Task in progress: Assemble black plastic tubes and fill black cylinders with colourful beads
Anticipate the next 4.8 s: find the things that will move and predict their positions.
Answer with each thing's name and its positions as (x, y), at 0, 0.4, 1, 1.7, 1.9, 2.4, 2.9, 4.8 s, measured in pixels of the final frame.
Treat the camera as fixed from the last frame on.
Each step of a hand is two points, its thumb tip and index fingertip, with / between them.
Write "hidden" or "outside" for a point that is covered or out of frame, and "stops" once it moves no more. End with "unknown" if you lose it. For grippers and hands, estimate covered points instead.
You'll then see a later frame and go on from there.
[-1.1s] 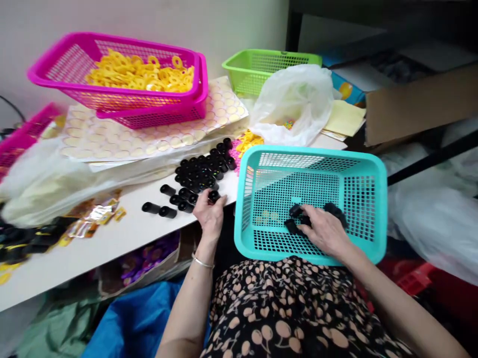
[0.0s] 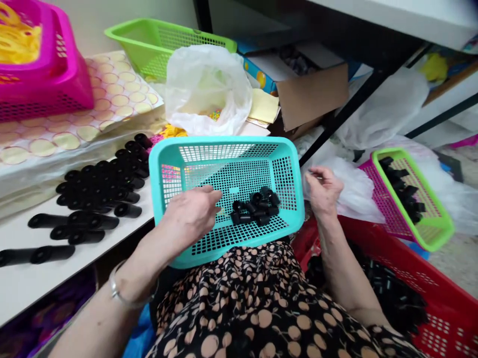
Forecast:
black plastic tube: hidden hidden (269, 186) (269, 192) (267, 200) (267, 200) (264, 205) (10, 277)
short black cylinder: hidden hidden (253, 189) (245, 191) (249, 209) (255, 206) (244, 209) hidden
left hand: (220, 208)/(219, 210) (258, 204)/(265, 204) (260, 197)/(262, 185) (251, 201)/(257, 192) (248, 213)/(250, 213) (247, 214)/(248, 220) (248, 217)/(246, 210) unknown
right hand: (308, 174)/(308, 171) (302, 188)/(297, 188) (274, 189)/(273, 180) (271, 199)/(270, 188) (269, 205)/(267, 196) (270, 206)/(269, 197) (270, 211)/(268, 198) (246, 206)/(243, 196)

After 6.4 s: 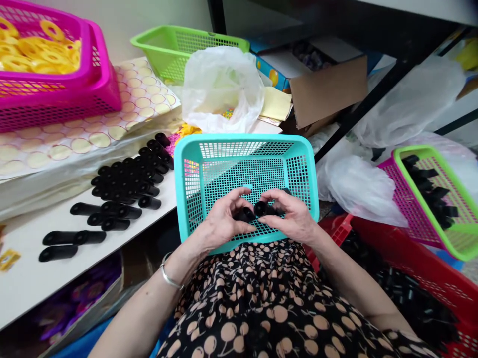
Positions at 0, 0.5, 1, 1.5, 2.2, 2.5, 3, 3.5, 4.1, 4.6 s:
black plastic tube: (243, 214) (241, 214) (243, 207) (244, 200) (242, 198) (240, 202) (240, 224) (186, 243) (72, 260) (97, 266)
short black cylinder: (264, 209) (262, 211) (280, 201) (270, 204) (259, 205) (259, 207) (252, 220) (203, 235) hidden hidden
left hand: (259, 232)/(252, 194) (258, 230)/(252, 198) (246, 214)/(252, 216) (255, 211)/(254, 198) (249, 197)/(242, 189) (252, 203)/(244, 193) (260, 231)/(254, 212) (214, 247)/(202, 226) (91, 247)/(70, 259) (83, 242)/(77, 251)
right hand: (262, 219)/(260, 200) (259, 221)/(254, 206) (277, 207)/(273, 192) (268, 214)/(263, 197) (254, 216)/(253, 200) (252, 216)/(253, 202) (248, 228)/(246, 207) (229, 235)/(220, 220) (269, 198)/(272, 195) (263, 215)/(257, 208)

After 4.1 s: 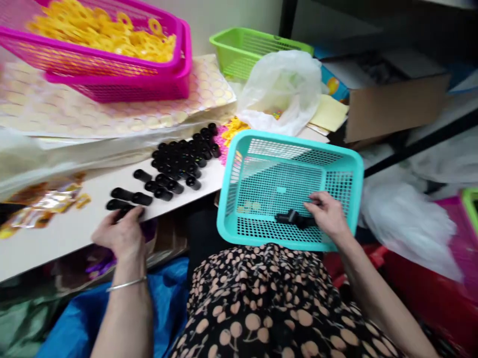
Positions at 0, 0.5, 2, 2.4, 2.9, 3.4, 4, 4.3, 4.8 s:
black plastic tube: (132, 212) (154, 222) (141, 203) stops
short black cylinder: hidden (297, 213) (320, 206) (329, 206) (332, 207) (329, 209) (331, 204) (325, 206) (320, 213)
black plastic tube: hidden hidden hidden (290, 214) (291, 210) (292, 204) (309, 206) (304, 210) (297, 208)
left hand: (145, 206)/(130, 211) (154, 199)/(148, 205) (296, 224)/(298, 223) (299, 210)/(296, 211) (296, 222)/(304, 223) (309, 197)/(307, 195) (329, 220)/(319, 202) (322, 224)/(316, 214) (297, 214)/(296, 212)
right hand: (307, 203)/(309, 202) (295, 219)/(290, 211) (309, 212)/(318, 200) (320, 213)/(327, 202) (327, 213)/(333, 204) (324, 216)/(331, 205) (327, 209)/(336, 203) (320, 211)/(327, 203) (316, 219)/(319, 205)

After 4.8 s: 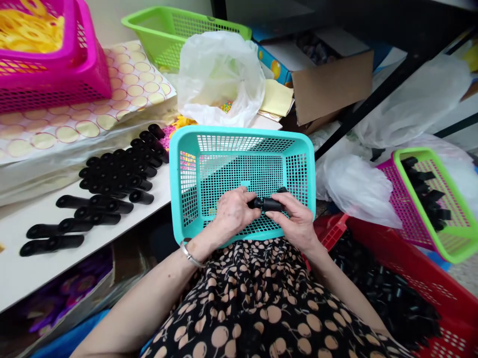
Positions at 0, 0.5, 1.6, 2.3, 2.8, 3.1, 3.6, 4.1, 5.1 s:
black plastic tube: (255, 203) (256, 206) (257, 201) (190, 225) (130, 246) (85, 261) (204, 213) (218, 214) (217, 213)
short black cylinder: hidden hidden hidden (270, 211) (264, 204) (255, 203) (234, 209) (236, 204) (224, 213)
left hand: (256, 209)/(256, 207) (255, 211)/(252, 209) (267, 218)/(266, 189) unknown
right hand: (271, 212)/(271, 198) (270, 214)/(270, 200) (264, 212)/(268, 194) (280, 212)/(265, 210) (261, 213)/(261, 205) (255, 210)/(258, 199) (233, 221)/(238, 199) (235, 215)/(239, 195) (225, 246)/(214, 203)

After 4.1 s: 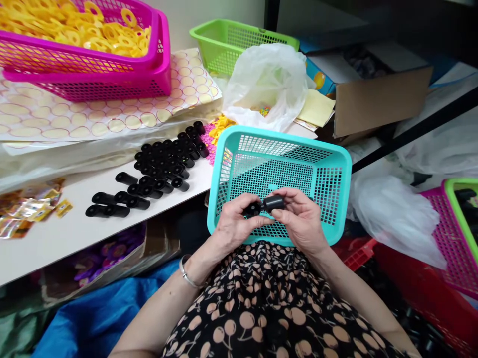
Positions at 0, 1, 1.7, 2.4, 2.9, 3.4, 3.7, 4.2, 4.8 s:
short black cylinder: (273, 203) (258, 209) hidden hidden hidden hidden hidden hidden hidden
short black cylinder: hidden (306, 207) (310, 201) (323, 196) (355, 201) (350, 202) (345, 203) (329, 208) (315, 209)
left hand: (274, 221)/(265, 204) (270, 222)/(260, 188) unknown
right hand: (272, 213)/(277, 195) (257, 240)/(253, 198) (307, 201)/(305, 199) (325, 199)/(326, 192) (347, 205)/(360, 196) (346, 205)/(354, 197) (340, 207)/(349, 196) (323, 215)/(330, 201) (314, 217)/(321, 202)

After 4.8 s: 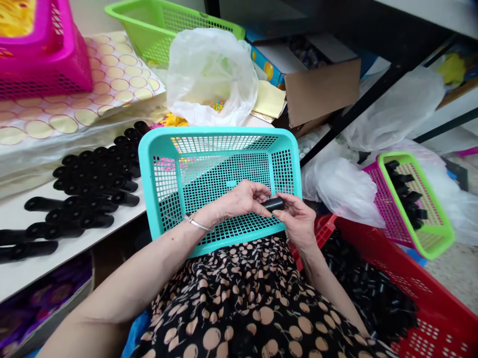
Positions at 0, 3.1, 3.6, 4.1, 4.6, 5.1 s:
black plastic tube: (261, 204) hidden hidden hidden (236, 201) (235, 205)
short black cylinder: hidden hidden hidden hidden (406, 184) (248, 190)
right hand: (275, 211)/(280, 195) (432, 217)/(425, 218) (391, 190)/(393, 191) (395, 199)/(394, 201) (398, 187)/(412, 176) (243, 206)/(252, 184)

